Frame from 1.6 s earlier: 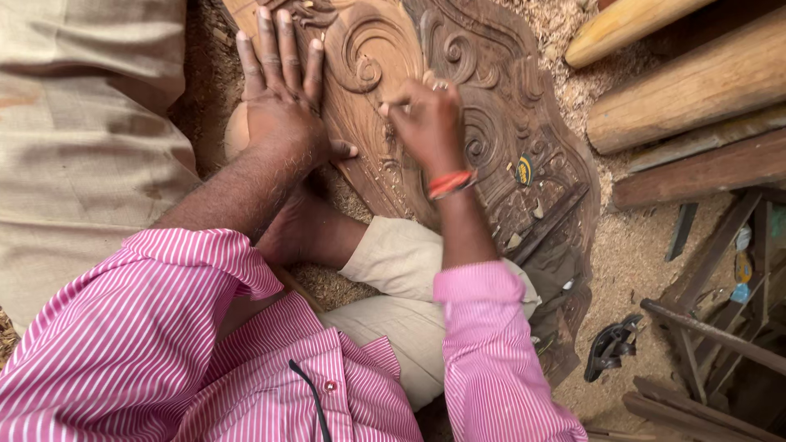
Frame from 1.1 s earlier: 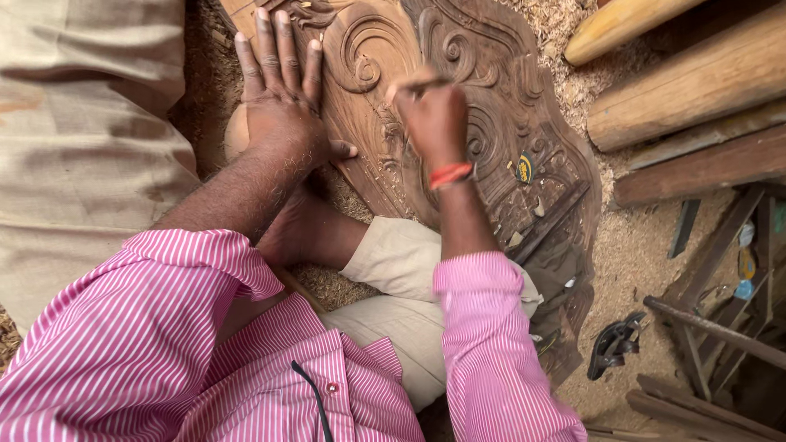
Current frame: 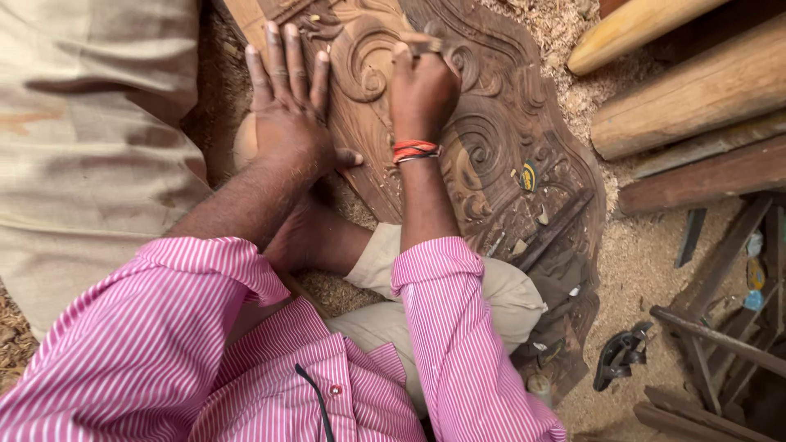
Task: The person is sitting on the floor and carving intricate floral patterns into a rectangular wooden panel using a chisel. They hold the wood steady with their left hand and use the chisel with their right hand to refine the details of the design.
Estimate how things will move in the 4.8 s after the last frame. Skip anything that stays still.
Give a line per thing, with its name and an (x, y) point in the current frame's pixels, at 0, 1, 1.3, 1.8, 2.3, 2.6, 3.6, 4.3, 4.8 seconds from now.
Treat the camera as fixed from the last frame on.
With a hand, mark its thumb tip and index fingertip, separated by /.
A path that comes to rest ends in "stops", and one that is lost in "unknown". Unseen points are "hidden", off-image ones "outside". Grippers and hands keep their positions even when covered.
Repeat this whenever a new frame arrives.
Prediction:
flat metal chisel: (424, 44) (430, 44) (424, 34) (402, 39) (426, 41) (407, 45) (441, 134) (426, 77) (418, 74)
right hand: (404, 44)/(412, 48) (398, 47)/(393, 36) (400, 43)/(401, 40) (378, 45)/(377, 48) (403, 41)/(396, 45) (383, 45)/(388, 55) (426, 121)/(420, 112) (409, 77)/(411, 68) (397, 63)/(400, 62)

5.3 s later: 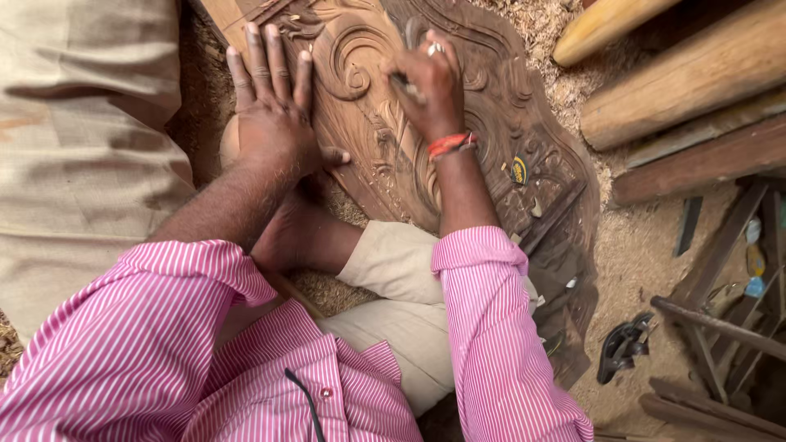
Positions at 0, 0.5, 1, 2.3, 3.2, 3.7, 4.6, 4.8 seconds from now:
flat metal chisel: (409, 90) (410, 105) (406, 107) hidden hidden hidden (416, 186) (422, 178)
left hand: (344, 158)/(306, 48) (341, 156)/(303, 46) (338, 154)/(304, 40) (378, 182)/(366, 99) (371, 192)/(364, 108) stops
right hand: (385, 71)/(389, 73) (388, 86)/(394, 84) (398, 98)/(392, 89) (447, 116)/(448, 101) (409, 189)/(394, 163) (420, 195)/(398, 190) (417, 180)/(410, 167) (418, 182)/(412, 178)

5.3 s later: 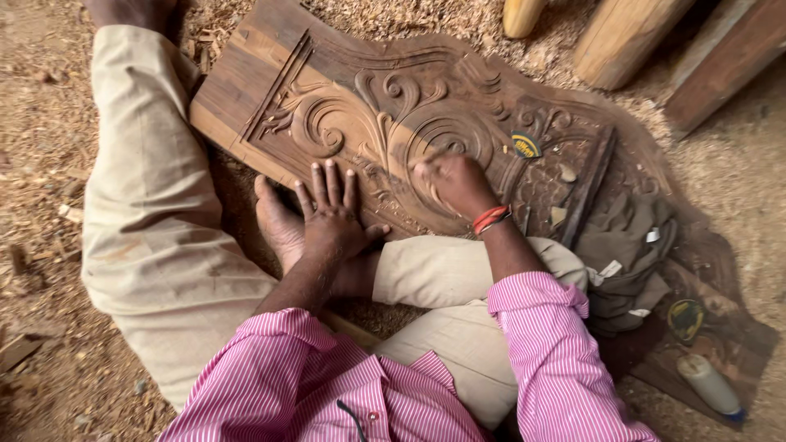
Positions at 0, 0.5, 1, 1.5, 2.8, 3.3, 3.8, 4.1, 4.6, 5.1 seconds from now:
flat metal chisel: (425, 186) (425, 162) (415, 164) (344, 107) (373, 96) (343, 96) (340, 96) (369, 80) (362, 97) (380, 100)
left hand: (388, 230)/(349, 171) (377, 202)/(371, 176) (378, 194)/(373, 177) (376, 178)/(356, 147) stops
right hand: (418, 170)/(419, 167) (412, 160)/(407, 159) (392, 168)/(394, 165) (322, 111)/(326, 108) (348, 96)/(351, 94) (324, 103)/(326, 101) (326, 105)/(329, 103) (347, 89)/(350, 88) (346, 101)/(348, 97) (362, 101)/(366, 98)

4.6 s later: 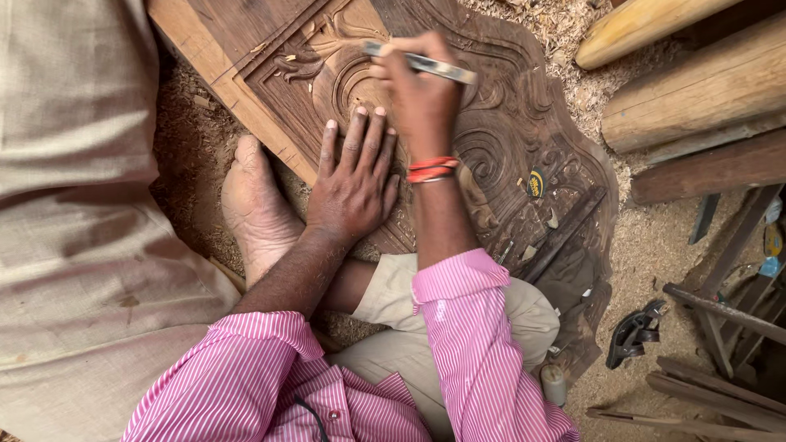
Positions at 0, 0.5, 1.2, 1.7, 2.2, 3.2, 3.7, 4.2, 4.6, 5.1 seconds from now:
flat metal chisel: (420, 63) (439, 77) (471, 136) (414, 105) (325, 56) (284, 151) (265, 199) (268, 200) (270, 193) (255, 184)
left hand: (397, 177)/(387, 128) (397, 175)/(387, 125) (397, 179)/(389, 129) (386, 184)/(387, 155) (385, 187)/(386, 163) (385, 193)/(382, 174) (385, 193)/(384, 178) (384, 196)/(379, 190) (385, 194)/(383, 181) (378, 191)/(377, 175)
right hand: (397, 56)/(403, 52) (413, 63)/(420, 63) (451, 113)/(450, 111) (366, 56)/(376, 53) (360, 52)/(358, 50) (344, 85)/(336, 84) (338, 136)/(320, 123) (338, 143)/(337, 147) (328, 129)/(324, 127) (331, 133)/(326, 138)

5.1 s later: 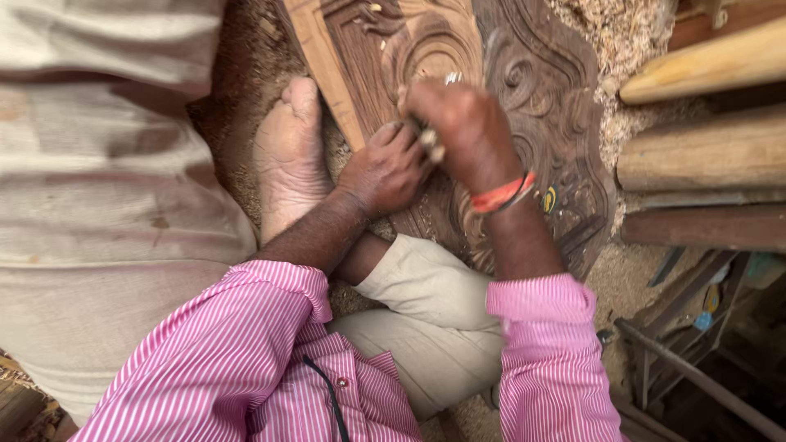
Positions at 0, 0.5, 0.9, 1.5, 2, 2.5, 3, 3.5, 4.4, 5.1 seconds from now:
flat metal chisel: (425, 135) (438, 110) (442, 107) (414, 136) (439, 157) (467, 192) (500, 134) stops
sandpaper piece with yellow and dark label: (549, 199) (549, 199) (549, 199) (549, 199) (549, 199) (549, 199) (535, 200) (513, 158) outside outside
left hand: (427, 172)/(427, 156) (425, 169)/(432, 145) (422, 169)/(432, 144) (423, 170)/(421, 158) (425, 171)/(433, 155) (391, 151)/(406, 112) (415, 139)/(400, 60) (433, 165)/(438, 143) outside outside
right hand: (421, 102)/(418, 105) (422, 86)/(415, 81) (428, 87)/(425, 87) (401, 82)/(399, 76) (415, 103)/(417, 107) (471, 190)/(475, 179) (509, 183)/(517, 174) (555, 175)/(553, 167) (405, 50)/(399, 4) (454, 14)/outside

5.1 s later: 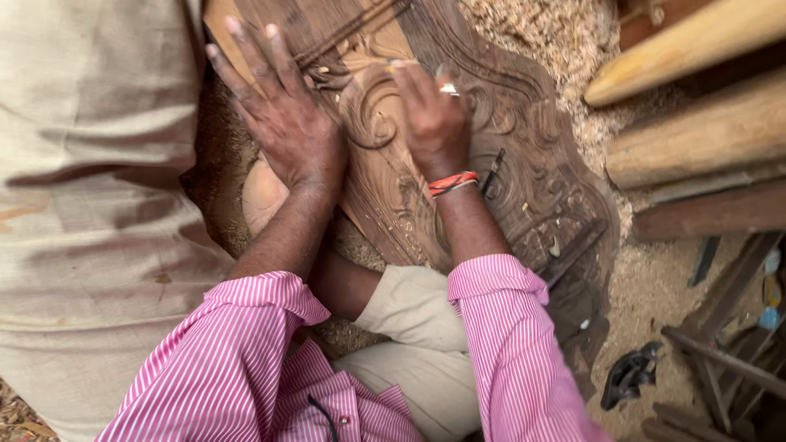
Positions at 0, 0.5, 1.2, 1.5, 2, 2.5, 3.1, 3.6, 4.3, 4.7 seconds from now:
sandpaper piece with yellow and dark label: (399, 65) (384, 63) (398, 146) (511, 211) (585, 191) (590, 187) (515, 202) (526, 87) (512, 55) (524, 58)
left hand: (329, 81)/(263, 25) (319, 65)/(274, 8) (305, 59)/(273, 8) (373, 48)/outside (469, 223)/(470, 161) (480, 225)/(484, 158) (477, 194)/(468, 175) (451, 95)/(480, 77) (444, 59)/(472, 37) (453, 60)/(491, 37)
right hand: (415, 96)/(403, 67) (401, 108)/(386, 77) (404, 175)/(378, 143) (496, 214)/(508, 191) (553, 179)/(573, 161) (560, 175)/(574, 162) (478, 169)/(476, 153) (502, 170)/(510, 154) (499, 169)/(503, 153) (496, 171)/(500, 153)

